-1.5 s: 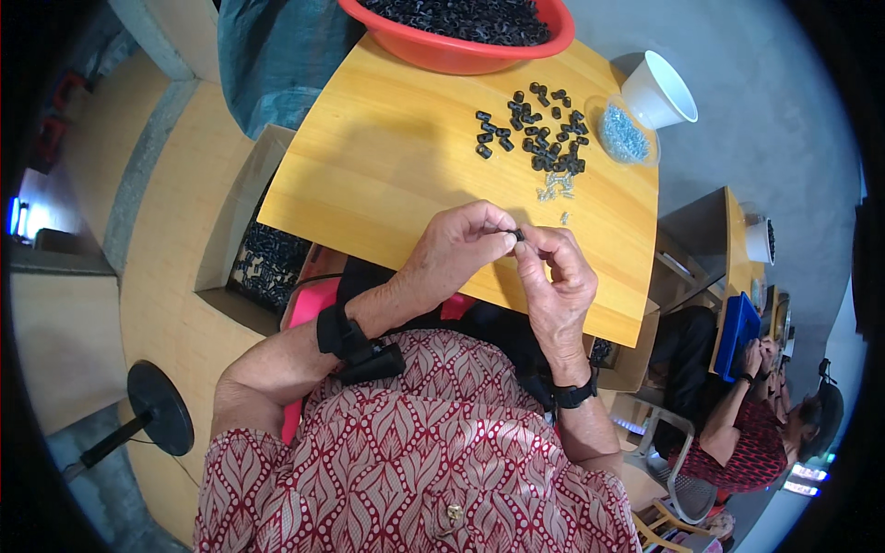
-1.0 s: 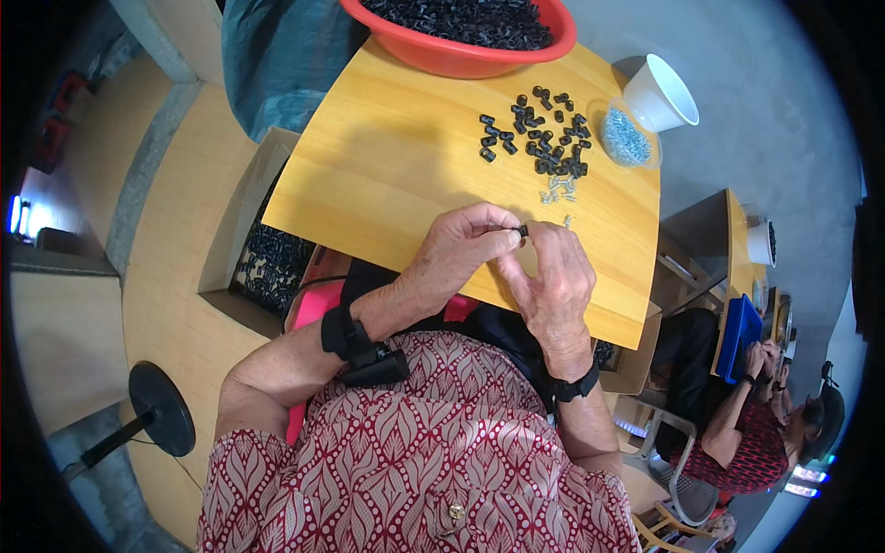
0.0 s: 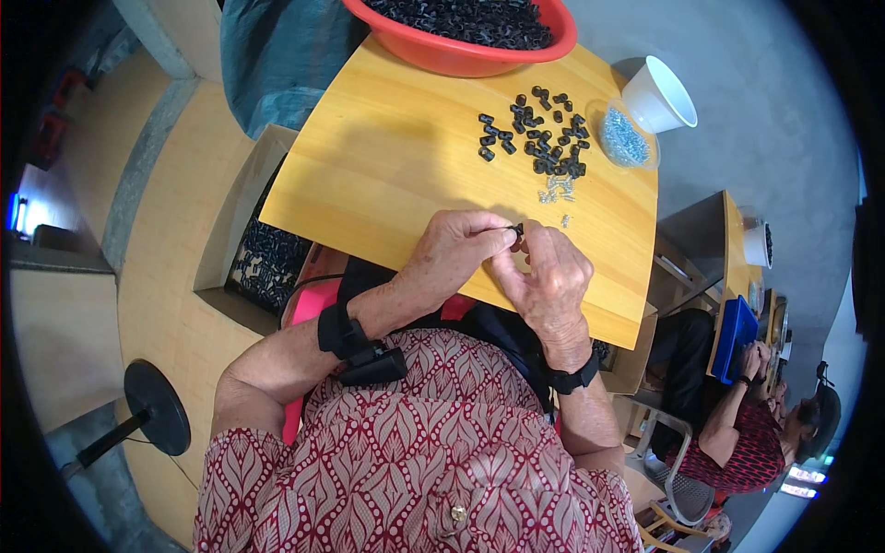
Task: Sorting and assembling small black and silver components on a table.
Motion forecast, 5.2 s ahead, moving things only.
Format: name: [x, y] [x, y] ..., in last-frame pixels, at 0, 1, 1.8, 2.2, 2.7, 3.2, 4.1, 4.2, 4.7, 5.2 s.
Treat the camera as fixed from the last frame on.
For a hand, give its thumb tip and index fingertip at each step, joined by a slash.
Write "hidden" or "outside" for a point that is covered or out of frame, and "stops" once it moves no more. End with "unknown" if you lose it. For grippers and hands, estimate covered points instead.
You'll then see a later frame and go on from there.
small black plastic clip assembly: [517, 229] [518, 231] [515, 231] [515, 229] [518, 236] [524, 237] [516, 248] [517, 246] [511, 235] [235, 179]
left hand: [505, 238]/[515, 241] [506, 238]/[511, 246] [504, 233]/[512, 241] [505, 236]/[509, 231] [504, 245]/[505, 237] [510, 239]/[513, 238] [504, 253]/[504, 259] [506, 253]/[506, 258] [500, 234]/[510, 223] [233, 174]/[235, 159]
right hand: [502, 243]/[523, 238] [508, 245]/[527, 237] [503, 242]/[522, 252] [505, 245]/[524, 244] [521, 248]/[525, 251] [506, 252]/[528, 253] [508, 256]/[525, 263] [507, 256]/[524, 263] [493, 255]/[513, 242] [592, 232]/[597, 229]

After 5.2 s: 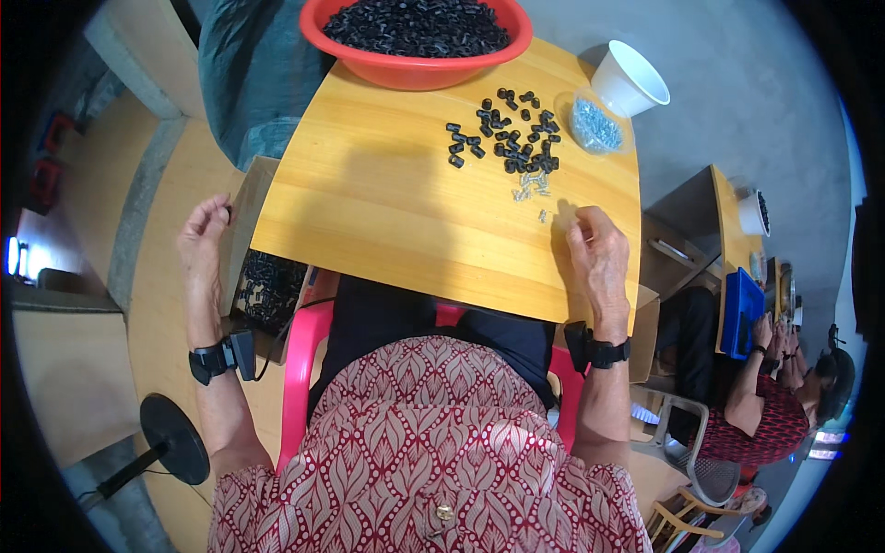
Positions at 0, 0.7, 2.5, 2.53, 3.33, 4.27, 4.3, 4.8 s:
small silver spring: [543, 216] [543, 216] [543, 216] [543, 216] [543, 216] [544, 220] [542, 224] [502, 250]
left hand: [226, 206]/[226, 192] [318, 210]/[333, 197] [488, 249]/[490, 240] [487, 248]/[489, 240] [487, 250]/[488, 242] [484, 250]/[489, 242] [486, 249]/[491, 241] [490, 256]/[494, 241]
right hand: [575, 226]/[580, 222] [515, 167]/[520, 163] [561, 226]/[568, 211] [561, 226]/[568, 211] [550, 237]/[555, 216] [552, 226]/[555, 223] [549, 231]/[553, 227] [511, 258]/[514, 253]

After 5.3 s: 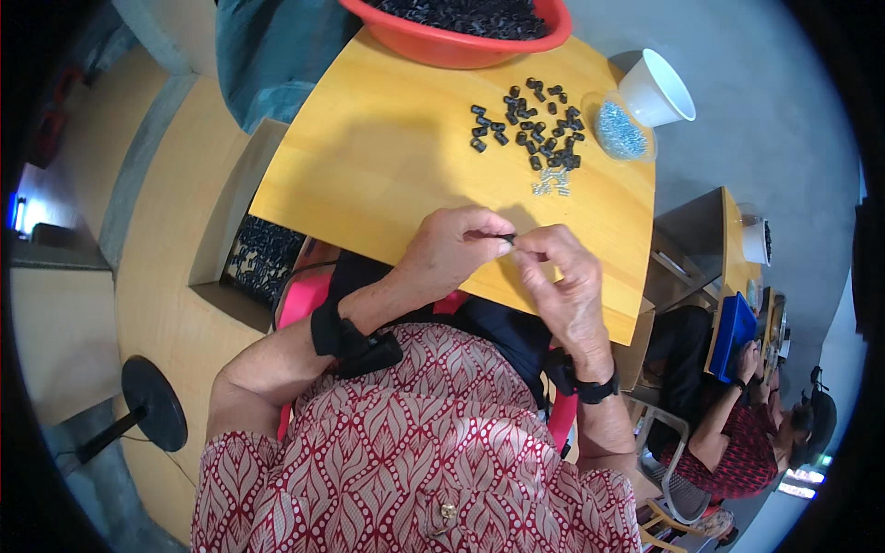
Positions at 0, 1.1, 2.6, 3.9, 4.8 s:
small black plastic clip half: [509, 238] [486, 204] [486, 204] [487, 204] [484, 198]
left hand: [499, 245]/[504, 234] [481, 214]/[484, 203] [483, 213]/[486, 204] [483, 213]/[485, 206] [478, 208]/[481, 200]
right hand: [519, 257]/[522, 249] [585, 176]/[584, 169] [535, 127]/[532, 122] [544, 114]/[541, 108] [532, 204]/[537, 197]

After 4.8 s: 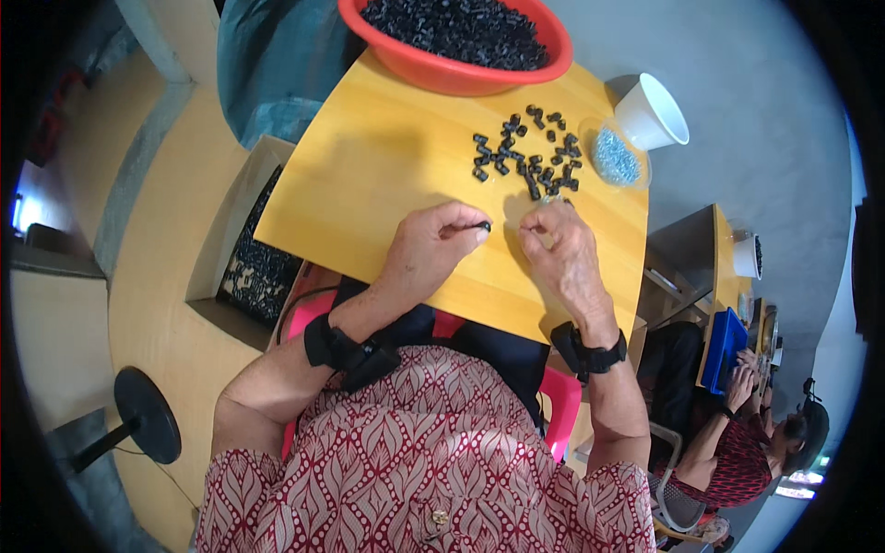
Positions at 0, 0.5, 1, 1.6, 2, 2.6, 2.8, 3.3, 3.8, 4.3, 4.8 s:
small black plastic clip half: [484, 225] [485, 231] [494, 240] [499, 243] [504, 247] [510, 253] [508, 253] [508, 256] [512, 256] [517, 257] [514, 265]
left hand: [478, 235]/[481, 227] [480, 241]/[482, 231] [491, 249]/[494, 237] [494, 253]/[498, 243] [499, 257]/[503, 249] [502, 264]/[506, 250] [501, 265]/[506, 249] [498, 266]/[502, 257] [502, 265]/[506, 259] [506, 264]/[512, 256] [506, 276]/[512, 271]
right hand: [530, 231]/[534, 224] [525, 262]/[527, 245] [508, 263]/[511, 248] [508, 261]/[510, 252] [527, 259]/[530, 247] [523, 264]/[526, 253] [521, 264]/[524, 255] [516, 270]/[519, 262] [515, 275]/[526, 252] [507, 272]/[524, 254] [506, 276]/[523, 266]

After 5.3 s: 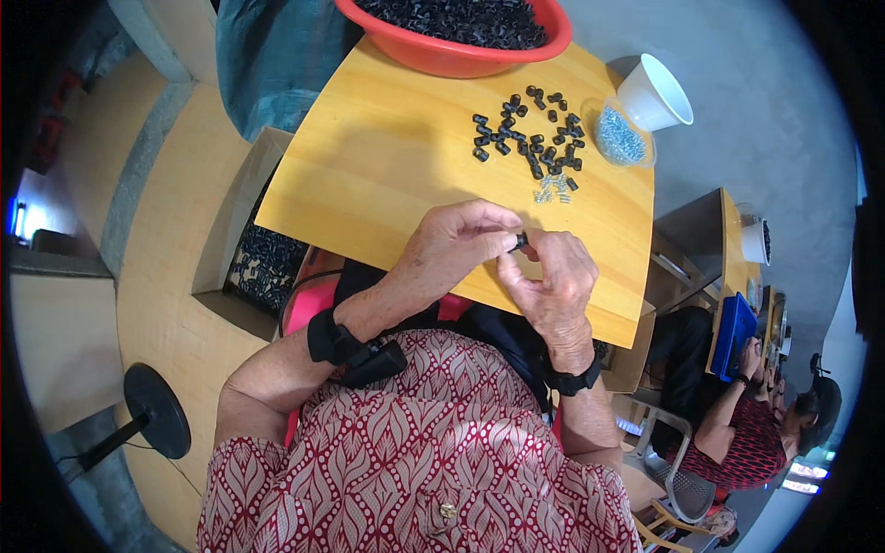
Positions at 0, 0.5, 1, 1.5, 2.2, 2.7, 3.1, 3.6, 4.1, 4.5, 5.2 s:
small black plastic clip half: [571, 184] [571, 184] [571, 184] [578, 181] [518, 221] [514, 213] [513, 206] [511, 194] [506, 200] [498, 199] [498, 196]
left hand: [508, 242]/[517, 231] [276, 135]/[279, 116] [265, 178]/[269, 158] [481, 197]/[488, 191] [504, 214]/[506, 209] [501, 212]/[506, 207] [498, 211]/[501, 203] [495, 208]/[497, 194] [495, 210]/[501, 203] [493, 211]/[495, 207] [492, 206]/[493, 202]
right hand: [511, 249]/[530, 245] [567, 231]/[574, 224] [597, 194]/[598, 189] [579, 186]/[580, 180] [516, 227]/[525, 213] [519, 226]/[524, 217] [522, 219]/[527, 212] [528, 208]/[527, 194] [505, 225]/[515, 207] [557, 214]/[564, 203] [548, 209]/[546, 190]

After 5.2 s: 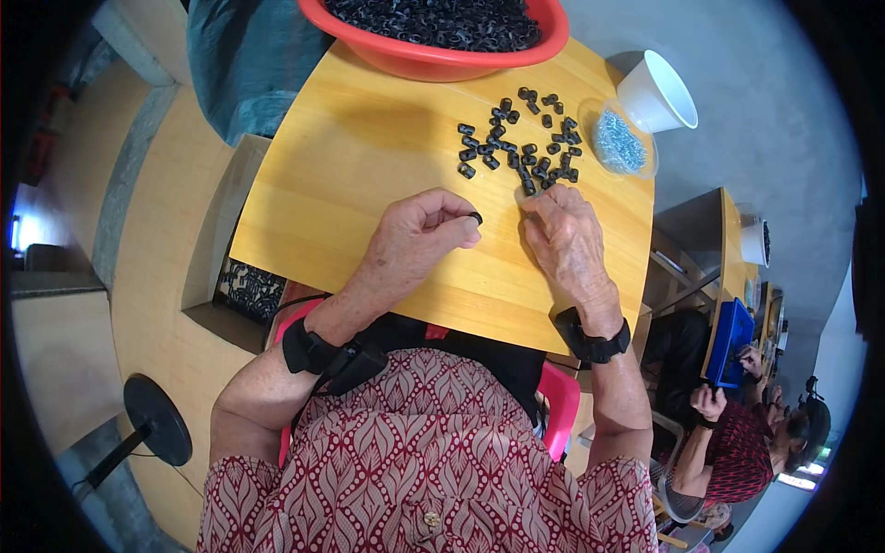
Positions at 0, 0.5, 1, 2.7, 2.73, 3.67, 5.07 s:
small black plastic clip half: [476, 217] [476, 217] [477, 219] [481, 226] [481, 227] [469, 220] [493, 223]
small silver spring: hidden [531, 230] [506, 214] [486, 237] [486, 236] hidden hidden
left hand: [471, 224]/[474, 219] [471, 224]/[473, 221] [472, 228]/[473, 222] [479, 236]/[482, 226] [476, 237]/[478, 227] [466, 232]/[464, 223] [488, 234]/[491, 223]
right hand: [533, 221]/[531, 202] [536, 240]/[543, 225] [538, 236]/[541, 221] [498, 254]/[500, 236] [493, 258]/[496, 238] [549, 106]/[547, 98] [508, 247]/[513, 237]

